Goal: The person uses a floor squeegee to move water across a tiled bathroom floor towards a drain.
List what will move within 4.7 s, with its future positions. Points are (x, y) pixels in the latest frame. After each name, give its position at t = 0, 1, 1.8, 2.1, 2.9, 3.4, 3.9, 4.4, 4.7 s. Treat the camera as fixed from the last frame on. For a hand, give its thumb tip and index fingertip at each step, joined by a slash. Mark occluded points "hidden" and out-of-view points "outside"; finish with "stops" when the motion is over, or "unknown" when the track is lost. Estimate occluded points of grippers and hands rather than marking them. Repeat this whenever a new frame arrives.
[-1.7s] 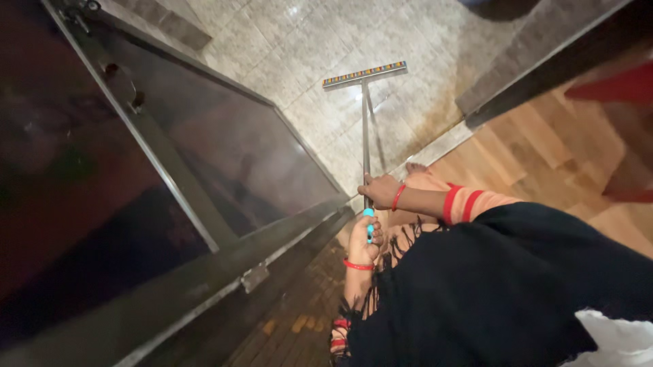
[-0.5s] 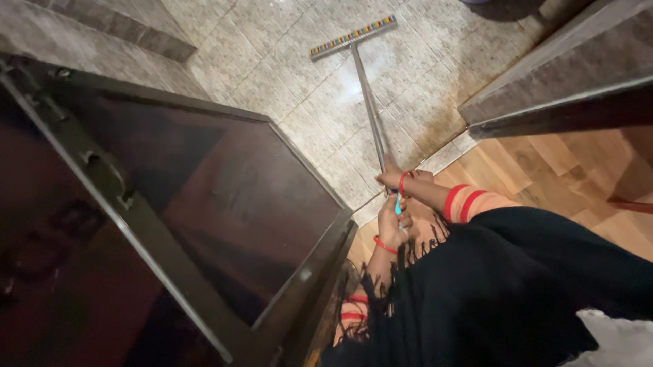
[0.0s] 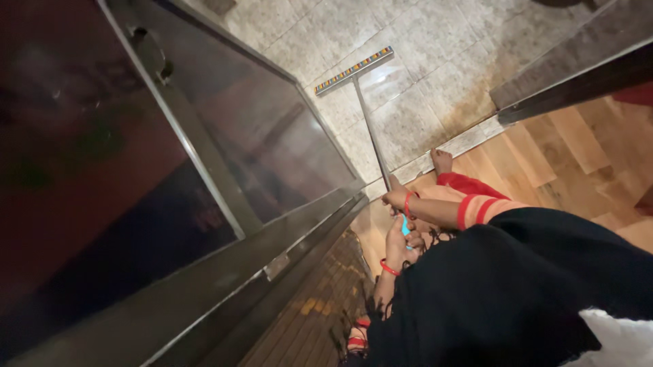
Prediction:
floor squeegee with metal handle and striped head: (372, 138) (340, 48) (391, 105) (389, 45) (391, 114) (374, 135) (343, 54) (351, 76) (369, 117)
left hand: (398, 214)/(407, 218) (366, 109)/(377, 114) (401, 189)/(403, 185) (399, 123)/(396, 115) (395, 193)/(396, 185) (406, 219)/(402, 210) (367, 120)/(365, 116) (371, 145)/(372, 141) (382, 192)/(384, 184)
right hand: (383, 198)/(389, 178) (355, 106)/(360, 87) (405, 186)/(396, 169) (396, 119)/(395, 113) (399, 186)/(393, 178) (404, 212)/(398, 203) (366, 117)/(364, 117) (368, 141)/(366, 141) (378, 187)/(376, 183)

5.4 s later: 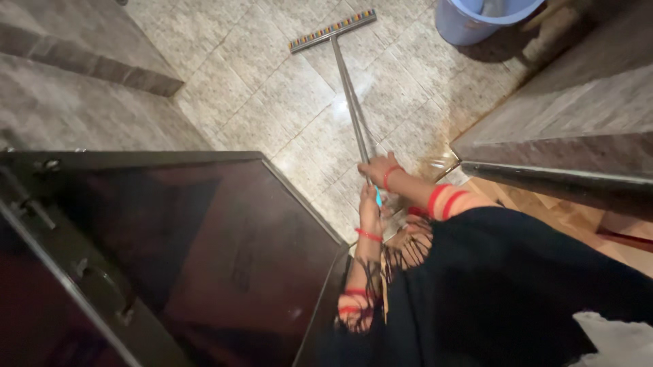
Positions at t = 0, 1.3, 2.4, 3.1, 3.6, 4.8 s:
floor squeegee with metal handle and striped head: (350, 104) (374, 222) (410, 317) (403, 258) (397, 231) (363, 213)
left hand: (370, 185)/(371, 179) (375, 339)/(379, 333) outside (444, 344)/(442, 341) (432, 312)/(433, 308) (423, 289)/(419, 282)
right hand: (367, 175)/(365, 173) (374, 298)/(371, 290) (426, 360)/(417, 352) (421, 305)/(415, 292) (417, 272)/(411, 267) (401, 255)/(398, 249)

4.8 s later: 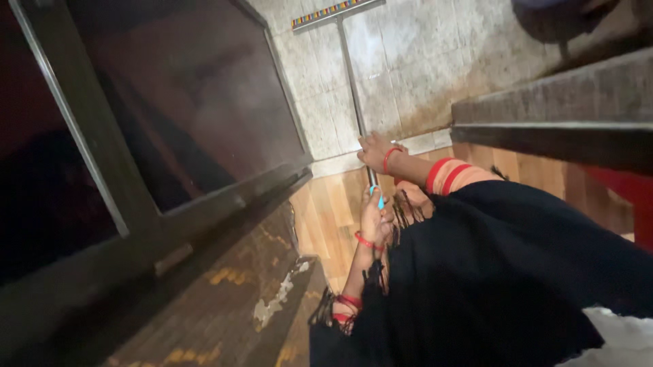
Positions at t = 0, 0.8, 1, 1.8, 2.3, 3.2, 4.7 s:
floor squeegee with metal handle and striped head: (354, 94) (328, 155) (326, 159) outside (331, 58) (399, 18) (411, 51)
left hand: (375, 191)/(374, 185) (311, 255)/(313, 254) (313, 252)/(315, 253) (319, 93)/(322, 88) (311, 146)/(317, 147) (367, 115)/(367, 113) (354, 142)/(356, 136)
right hand: (367, 160)/(366, 155) (321, 218)/(321, 211) (322, 242)/(313, 222) (322, 88)/(319, 79) (318, 137)/(317, 132) (366, 108)/(365, 98) (358, 134)/(361, 119)

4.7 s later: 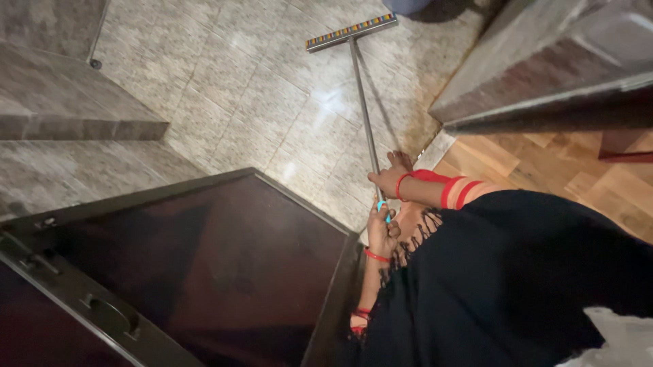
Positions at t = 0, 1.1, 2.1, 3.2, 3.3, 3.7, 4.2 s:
floor squeegee with metal handle and striped head: (364, 110) (333, 184) (261, 92) (277, 27) (280, 22) (292, 18) outside
left hand: (384, 205)/(381, 197) (388, 252)/(393, 253) (311, 159)/(315, 157) (302, 94)/(312, 93) (301, 92)/(316, 97) (313, 93)/(311, 65) (340, 63)/(331, 53)
right hand: (381, 192)/(373, 179) (385, 236)/(370, 227) (309, 145)/(302, 142) (305, 94)/(299, 89) (310, 94)/(303, 85) (317, 107)/(318, 92) (330, 71)/(327, 50)

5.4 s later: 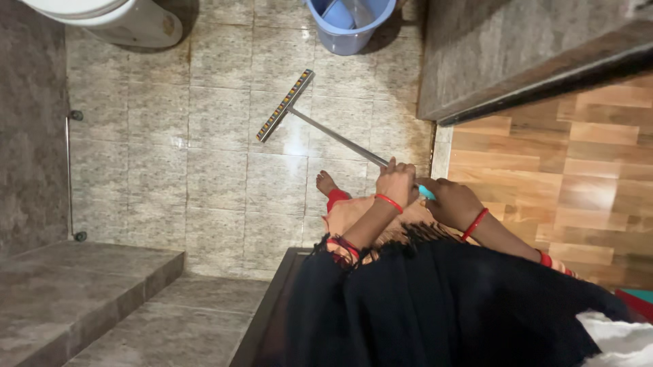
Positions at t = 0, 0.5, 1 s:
floor squeegee with metal handle and striped head: (342, 140) (288, 122) (343, 178)
left hand: (411, 185)/(409, 174) (349, 165)/(347, 158) (416, 200)/(413, 190)
right hand: (425, 202)/(418, 181) (362, 180)/(349, 164) (448, 216)/(422, 198)

